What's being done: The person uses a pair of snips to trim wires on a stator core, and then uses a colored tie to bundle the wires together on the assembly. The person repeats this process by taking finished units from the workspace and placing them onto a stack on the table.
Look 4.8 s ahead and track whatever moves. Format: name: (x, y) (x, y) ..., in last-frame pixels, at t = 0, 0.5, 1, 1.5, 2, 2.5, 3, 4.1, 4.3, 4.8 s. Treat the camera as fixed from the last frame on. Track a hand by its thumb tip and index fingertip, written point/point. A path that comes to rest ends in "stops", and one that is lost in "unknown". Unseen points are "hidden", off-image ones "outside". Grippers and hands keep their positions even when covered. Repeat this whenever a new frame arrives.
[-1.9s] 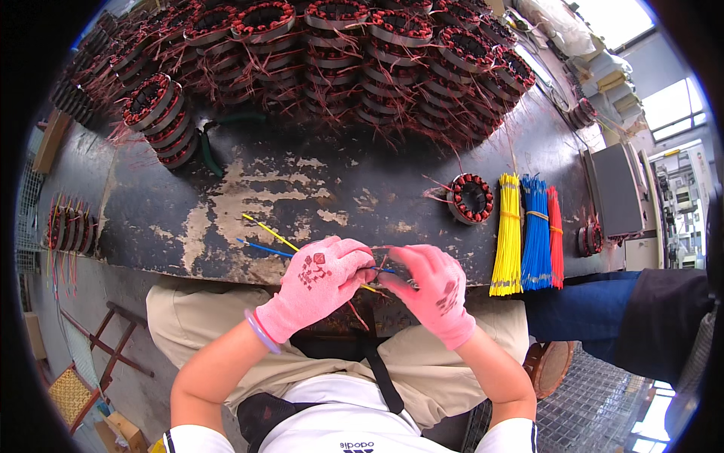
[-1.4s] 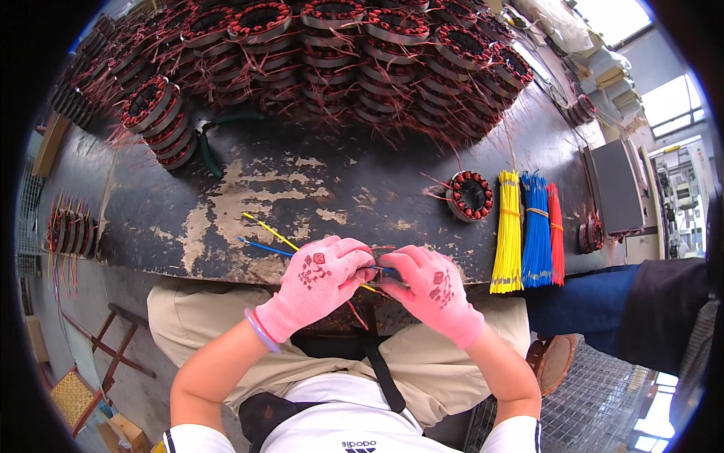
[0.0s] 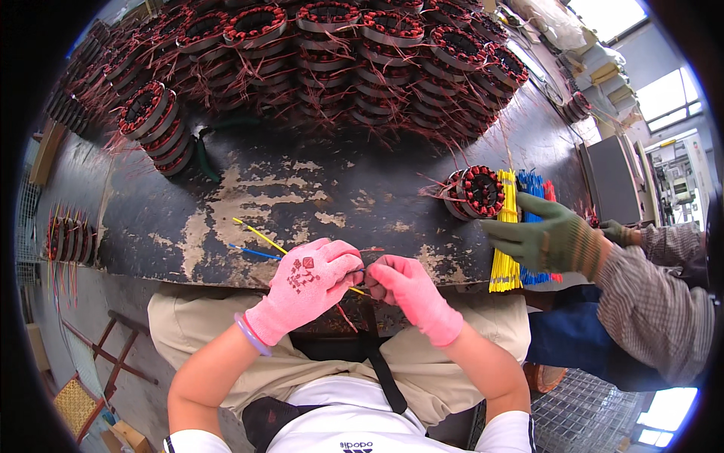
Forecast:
stator core with red windings and colored leads: (330, 285) (329, 285) (331, 285) (318, 284) (313, 278) (315, 279) (318, 286) (309, 279) stops
red lead wire: hidden hidden hidden hidden hidden (571, 258) (237, 270) (251, 269) (258, 261) (260, 261)
blue lead wire: (265, 255) (263, 253) (265, 254) (247, 266) (338, 261) (341, 264) (351, 269) (252, 248) (255, 244) (257, 244)
left hand: (356, 277)/(355, 267) (354, 279)/(354, 268) (355, 277)/(355, 266) (330, 258)/(344, 238) (319, 254)/(330, 235) (321, 257)/(328, 233) (324, 262)/(344, 245) (324, 245)/(327, 237) (329, 256)/(331, 243) (337, 258)/(338, 251)
right hand: (368, 274)/(368, 275) (368, 267)/(368, 275) (376, 282)/(362, 264) (373, 275)/(359, 258) (556, 274)/(557, 280) (573, 288)/(575, 292) (391, 266)/(389, 260) (346, 254)/(344, 245) (359, 263)/(358, 252) (363, 251)/(358, 242)

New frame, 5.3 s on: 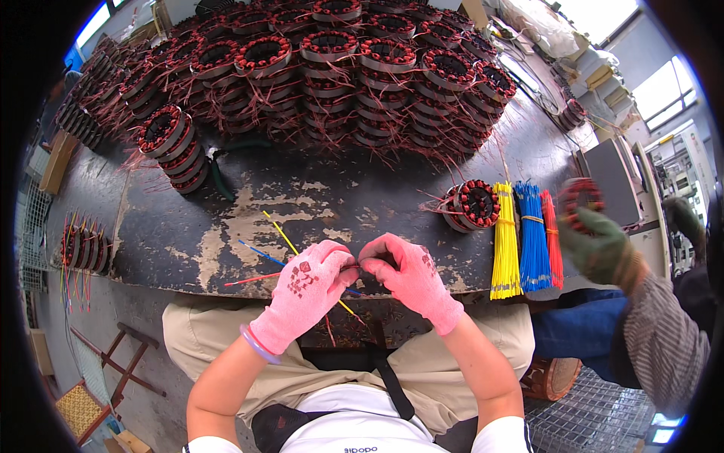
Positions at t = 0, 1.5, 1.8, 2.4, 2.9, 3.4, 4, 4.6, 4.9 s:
red lead wire: (275, 275) (282, 272) (280, 271) (281, 273) (282, 272) (293, 275) (273, 270) stops
blue lead wire: (271, 258) (279, 257) (280, 257) (278, 257) (281, 257) (294, 258) (272, 257) stops
left hand: (348, 275)/(349, 263) (354, 282)/(354, 272) (353, 283)/(354, 274) (357, 283)/(356, 274) (355, 285)/(355, 277) (366, 300)/(366, 290) (343, 284)/(346, 274) stops
right hand: (366, 264)/(364, 258) (374, 281)/(375, 258) (370, 277)/(364, 281) (372, 280)/(376, 263) (377, 286)/(374, 278) (385, 293)/(390, 301) (370, 286)/(362, 261) (366, 286)/(368, 276) (365, 275)/(363, 282)

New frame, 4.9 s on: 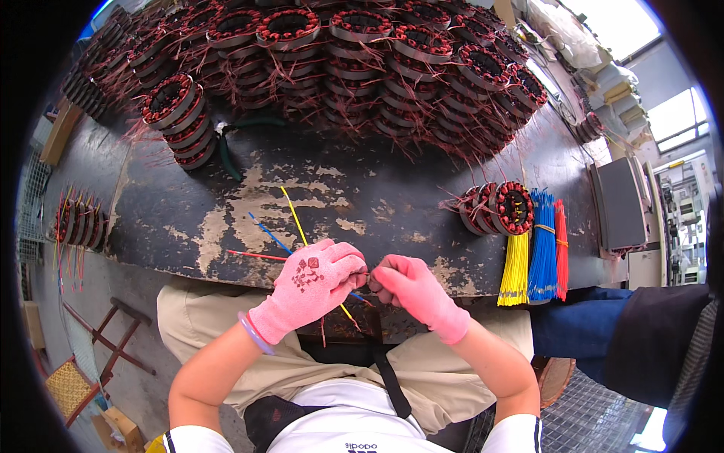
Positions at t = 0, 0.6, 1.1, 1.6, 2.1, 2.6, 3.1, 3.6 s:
stator core with red windings and colored leads: (324, 290) (327, 288) (314, 281) (264, 268) (262, 265) (280, 235) (281, 238) (288, 233)
red lead wire: (281, 258) (267, 261) (332, 260) (274, 244) (275, 242) (294, 220) stops
blue lead wire: (281, 243) (276, 241) (253, 246) (202, 264) (197, 258) (301, 230) (304, 233) (304, 227)
green-handled snips: (226, 135) (226, 135) (226, 135) (249, 147) (282, 165) (368, 265) (358, 250) (375, 256)
left hand: (355, 281)/(358, 273) (342, 276)/(351, 257) (319, 309)/(327, 246) (280, 300)/(262, 237) (276, 297)/(264, 235) (275, 272)/(289, 200) (274, 275)/(290, 203) (283, 271)/(292, 202)
right hand: (377, 271)/(374, 278) (381, 278)/(361, 263) (370, 243)/(366, 220) (237, 170)/(271, 118) (313, 177)/(302, 184) (376, 273)/(353, 283) (363, 257)/(346, 275) (381, 264)/(360, 277)

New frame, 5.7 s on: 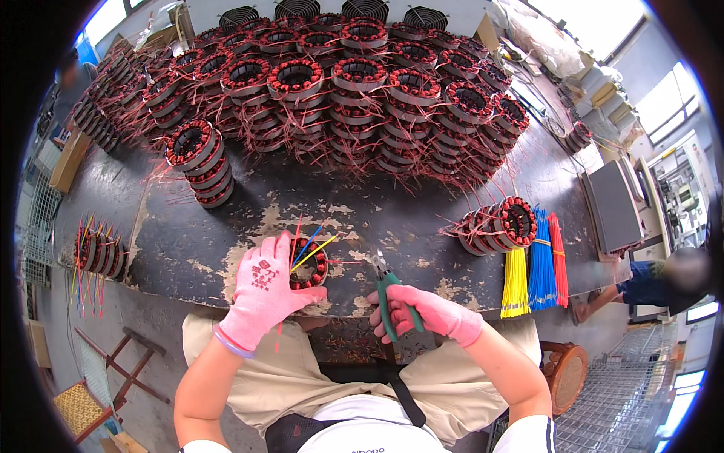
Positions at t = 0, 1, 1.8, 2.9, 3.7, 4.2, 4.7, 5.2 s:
stator core with red windings and colored leads: (302, 264) (301, 264) (237, 257) (219, 268) (225, 260) (80, 266) (81, 237) (81, 238)
red lead wire: (292, 255) (294, 280) (237, 270) (212, 275) (217, 261) (106, 336) (94, 289) (93, 292)
blue lead wire: (305, 246) (305, 245) (242, 239) (226, 244) (230, 238) (139, 231) (78, 226) (76, 229)
green-handled snips: (388, 282) (387, 274) (417, 240) (298, 191) (278, 179) stops
left hand: (317, 291)/(287, 229) (317, 289)/(286, 233) (257, 279)/(224, 229) (235, 287)/(209, 234) (243, 285)/(211, 234) (117, 279)/(86, 232) (95, 245)/(71, 222) (94, 247)/(72, 225)
right hand: (388, 287)/(369, 304) (387, 280)/(381, 296) (427, 252)/(435, 247) (314, 204)/(322, 211) (364, 224)/(360, 198) (362, 255)/(357, 231) (354, 273)/(348, 248) (352, 274)/(346, 249)

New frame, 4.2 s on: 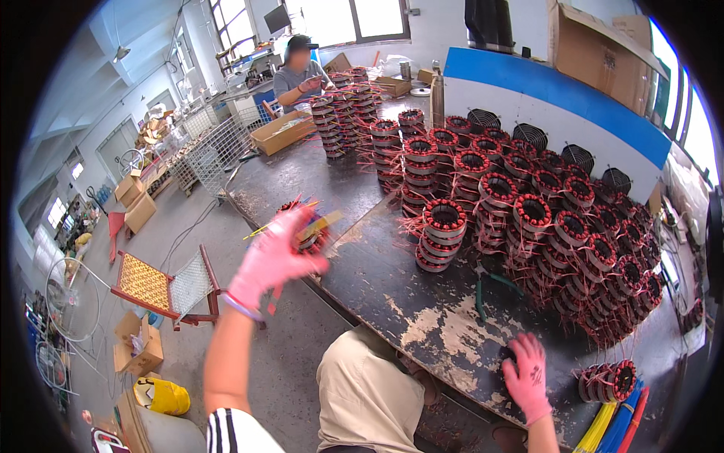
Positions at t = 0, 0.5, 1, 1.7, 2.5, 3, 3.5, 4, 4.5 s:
stator core with red windings and colored leads: (303, 230) (291, 204) (289, 205) (304, 213) stops
red lead wire: (278, 290) (272, 246) (269, 247) hidden hidden hidden hidden hidden hidden
blue lead wire: (354, 243) (292, 194) (288, 194) hidden hidden hidden hidden hidden hidden
stator core with red windings: (623, 381) (623, 381) (623, 381) (623, 381) (522, 380) (505, 380) (498, 373) (493, 377) (491, 377)
short stack of stator cores: (601, 383) (601, 383) (601, 383) (601, 383) (601, 383) (601, 383) (598, 378) (571, 361) (548, 328)
left hand: (328, 264)/(319, 211) (301, 220)/(283, 185) (299, 221)/(282, 188) (338, 222)/(335, 196) (503, 428)/(527, 402) (496, 407)/(518, 392) (475, 399)/(496, 391) (475, 403)/(483, 395) (482, 405)/(501, 388)
right hand: (510, 363)/(516, 343) (496, 373)/(504, 352) (495, 373)/(503, 352) (574, 393)/(584, 375) (490, 401)/(500, 386) (607, 407)/(613, 400) (613, 406)/(616, 397) (582, 366)/(584, 355) (563, 326)/(563, 328)

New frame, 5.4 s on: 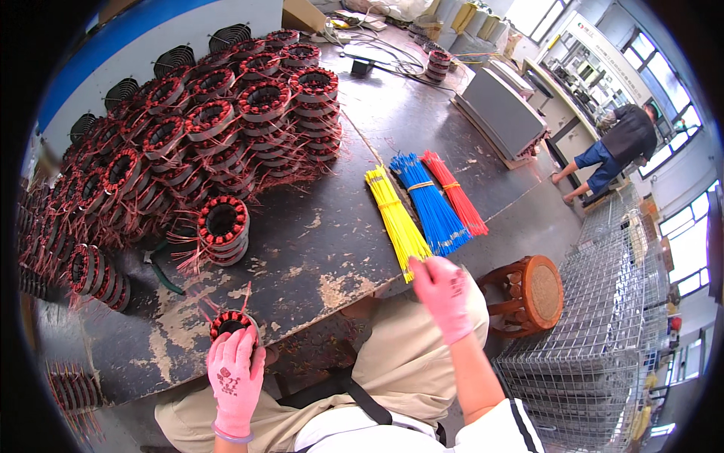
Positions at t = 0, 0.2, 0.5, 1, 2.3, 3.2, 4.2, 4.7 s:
stator core with red windings: (233, 331) (249, 326) (250, 329) (234, 334) (241, 339) (238, 339) (231, 333) (233, 333)
yellow lead wire: hidden hidden (408, 241) (422, 248) (223, 333) (215, 345) (219, 347) (221, 345)
left hand: (257, 352)/(250, 330) (259, 357)/(261, 340) (261, 357)/(257, 334) (253, 363)/(252, 344) (257, 316)/(258, 302) (269, 327)/(265, 316) (279, 324)/(273, 316) (277, 326)/(274, 318)
right hand: (396, 269)/(412, 279) (403, 270)/(423, 278) (408, 269)/(426, 275) (449, 269)/(453, 289) (263, 310)/(263, 313) (290, 315)/(284, 306) (292, 323)/(278, 299) (289, 322)/(292, 327)

